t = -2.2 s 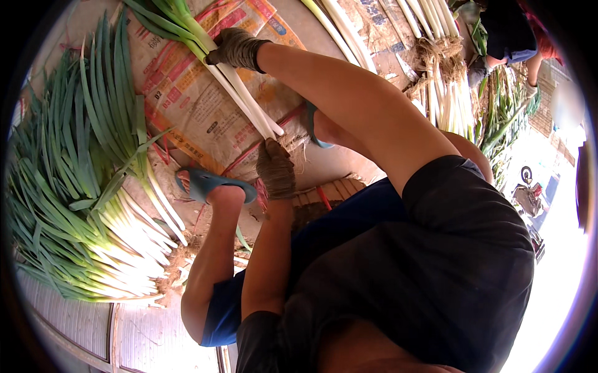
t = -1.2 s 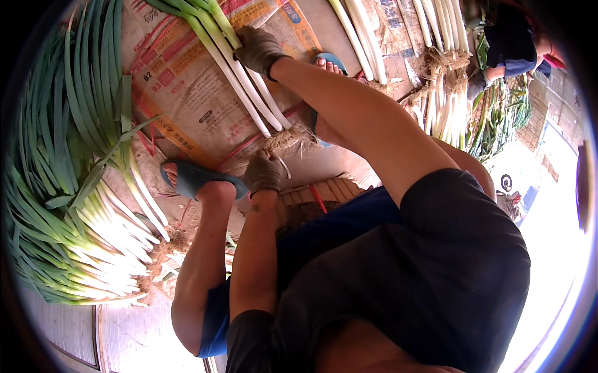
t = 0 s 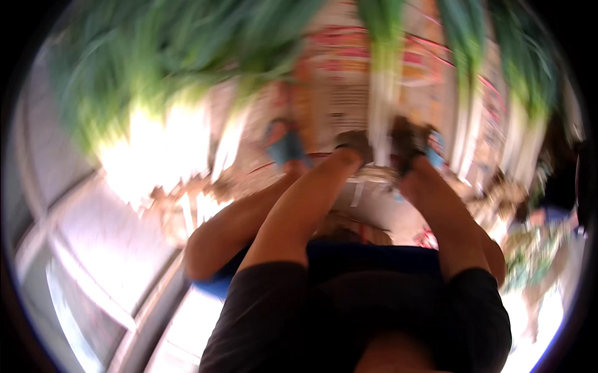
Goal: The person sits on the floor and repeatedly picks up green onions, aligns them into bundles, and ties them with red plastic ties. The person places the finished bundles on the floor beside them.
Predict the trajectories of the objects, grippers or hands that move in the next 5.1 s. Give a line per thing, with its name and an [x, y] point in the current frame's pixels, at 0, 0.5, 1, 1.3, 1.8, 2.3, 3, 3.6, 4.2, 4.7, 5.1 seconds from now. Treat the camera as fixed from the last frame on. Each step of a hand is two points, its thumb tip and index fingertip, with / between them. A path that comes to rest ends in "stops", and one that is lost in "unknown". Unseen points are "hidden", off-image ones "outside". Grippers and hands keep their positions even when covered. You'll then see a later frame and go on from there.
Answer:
green onion: hidden hidden hidden [134, 117] [115, 231] [547, 192] [521, 51] [392, 53] [391, 56] [397, 53] [397, 53]
left hand: [370, 147]/[364, 141] [209, 187]/[210, 187] [166, 174]/[158, 173] [162, 186]/[161, 181] [182, 333]/[181, 294] [326, 338]/[332, 325] [446, 192]/[448, 191] [386, 170]/[384, 172] [384, 170]/[384, 175] [269, 103]/[263, 101] [215, 192]/[220, 193]
right hand: [387, 127]/[389, 118] [418, 116]/[419, 108] [398, 136]/[399, 125] [383, 147]/[383, 133] [173, 285]/[160, 275] [384, 328]/[362, 289] [497, 85]/[498, 89] [386, 109]/[391, 97] [384, 113]/[392, 100] [418, 112]/[421, 101] [417, 132]/[416, 120]

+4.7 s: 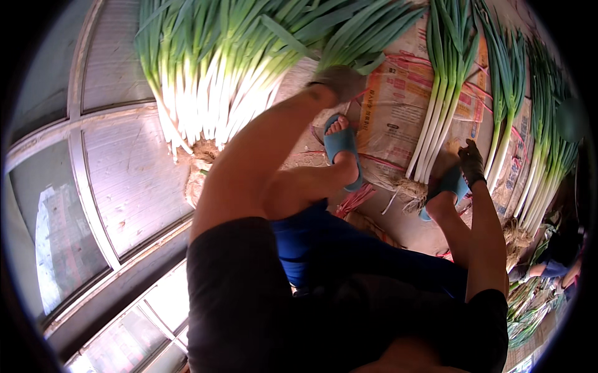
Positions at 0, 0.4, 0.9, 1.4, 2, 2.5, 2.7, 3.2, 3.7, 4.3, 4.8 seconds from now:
green onion: hidden hidden [237, 68] [270, 76] [342, 262] [483, 184] [528, 210] [564, 146] [470, 102] [462, 109] [460, 99]
left hand: [354, 96]/[348, 93] [263, 163]/[265, 167] [235, 136]/[228, 126] [236, 147]/[240, 149] [232, 327]/[231, 305] [330, 297]/[337, 274] [416, 285]/[400, 280] [471, 241]/[468, 236] [437, 195]/[435, 194] [419, 183]/[413, 180] [404, 169]/[403, 164]
right hand: [460, 149]/[465, 141] [455, 166]/[457, 156] [448, 170]/[447, 159] [425, 176]/[423, 165] [296, 249]/[280, 234] [451, 212]/[447, 198] [509, 212]/[503, 204] [559, 142]/[552, 146] [457, 120]/[462, 115] [443, 140]/[453, 132] [433, 144]/[441, 131]

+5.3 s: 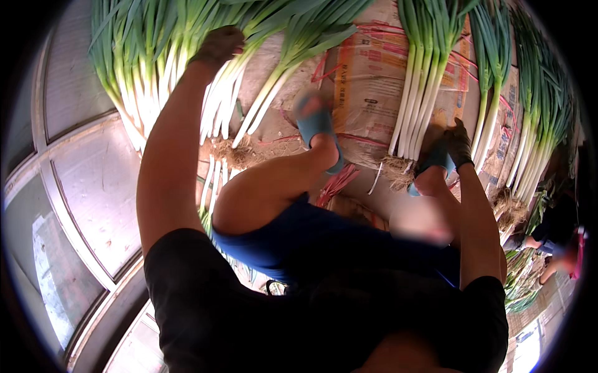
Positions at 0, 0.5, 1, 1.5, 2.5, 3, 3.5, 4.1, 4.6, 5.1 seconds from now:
green onion: hidden hidden hidden [229, 63] [262, 192] [375, 236] [505, 53] [408, 52] stops
left hand: [247, 40]/[248, 42] [246, 134]/[241, 127] [238, 114]/[230, 107] [227, 115]/[218, 107] [212, 277]/[214, 279] [240, 324]/[232, 314] [396, 178]/[389, 162] [385, 153]/[377, 150] [380, 157]/[375, 154] [253, 70]/[247, 64]
right hand: [446, 130]/[454, 117] [430, 145]/[431, 132] [431, 156]/[432, 142] [427, 150]/[429, 144] [320, 275]/[311, 248] [293, 285]/[293, 274] [502, 63]/[495, 60] [397, 77]/[406, 62] [401, 80]/[413, 61] [432, 115]/[440, 97]

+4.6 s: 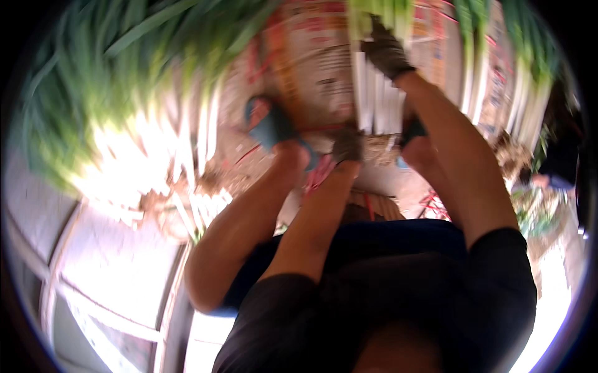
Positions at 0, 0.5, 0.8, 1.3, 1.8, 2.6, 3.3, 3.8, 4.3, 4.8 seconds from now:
green onion: hidden hidden [191, 88] [165, 189] [220, 340] [556, 235] [410, 24] [408, 27] [414, 17] [414, 17]
left hand: [357, 133]/[351, 130] [178, 106]/[170, 99] [202, 159]/[189, 156] [202, 253]/[205, 249] [256, 366]/[252, 355] [429, 252]/[427, 245] [396, 138]/[396, 141] [356, 107]/[338, 95] [410, 152]/[402, 127] [160, 211]/[157, 204]
right hand: [357, 43]/[366, 14] [407, 78]/[413, 52] [398, 113]/[400, 88] [352, 212]/[344, 187] [237, 361]/[232, 342] [572, 199]/[568, 177] [404, 40]/[415, 32] [390, 68]/[397, 58] [419, 77]/[418, 67] [491, 106]/[482, 87]

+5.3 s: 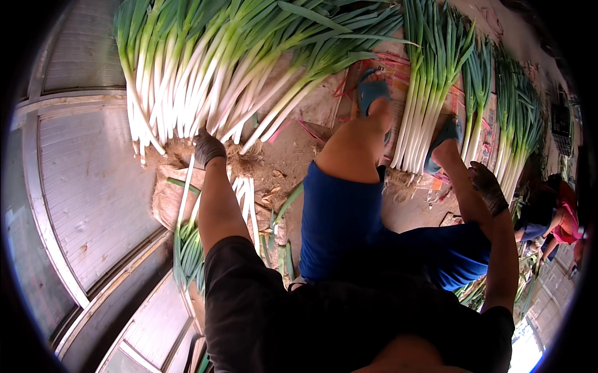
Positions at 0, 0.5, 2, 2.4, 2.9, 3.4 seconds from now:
green onion: [227, 61] [234, 57] [515, 174] [526, 180] [528, 185] [540, 196]
left hand: [214, 137]/[204, 129] [222, 138]/[214, 129] [391, 273]/[384, 260] [459, 216]/[453, 234] [480, 230]/[471, 237] [496, 233]/[487, 240]
right hand: [473, 176]/[469, 167] [475, 190]/[474, 180] [483, 173]/[481, 165] [508, 173]/[506, 167] [507, 178]/[504, 173] [532, 189]/[528, 182]

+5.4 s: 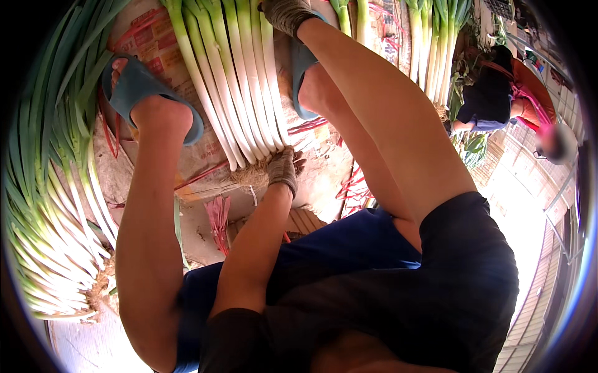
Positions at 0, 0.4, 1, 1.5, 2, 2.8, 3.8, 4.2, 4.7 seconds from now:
green onion: [265, 23] [250, 27] [266, 9] [266, 9] [266, 9] [266, 9] [266, 9] hidden hidden
green onion: hidden hidden [364, 9] [352, 6] [487, 94] [539, 230] [165, 32] [164, 23] [164, 23]
left hand: [291, 146]/[293, 148] [285, 151]/[286, 154] [290, 236]/[287, 236] [264, 237]/[262, 229] [407, 240]/[405, 224] [443, 266]/[451, 246] [237, 165]/[230, 162] [226, 161]/[227, 163] [211, 172]/[210, 173]
right hand: outside [261, 18]/[264, 10] [383, 98]/[386, 86] [343, 100]/[345, 93] [456, 170]/[444, 167] [504, 254]/[494, 220] [191, 75]/[195, 59] [262, 18]/outside [352, 81]/[355, 71]

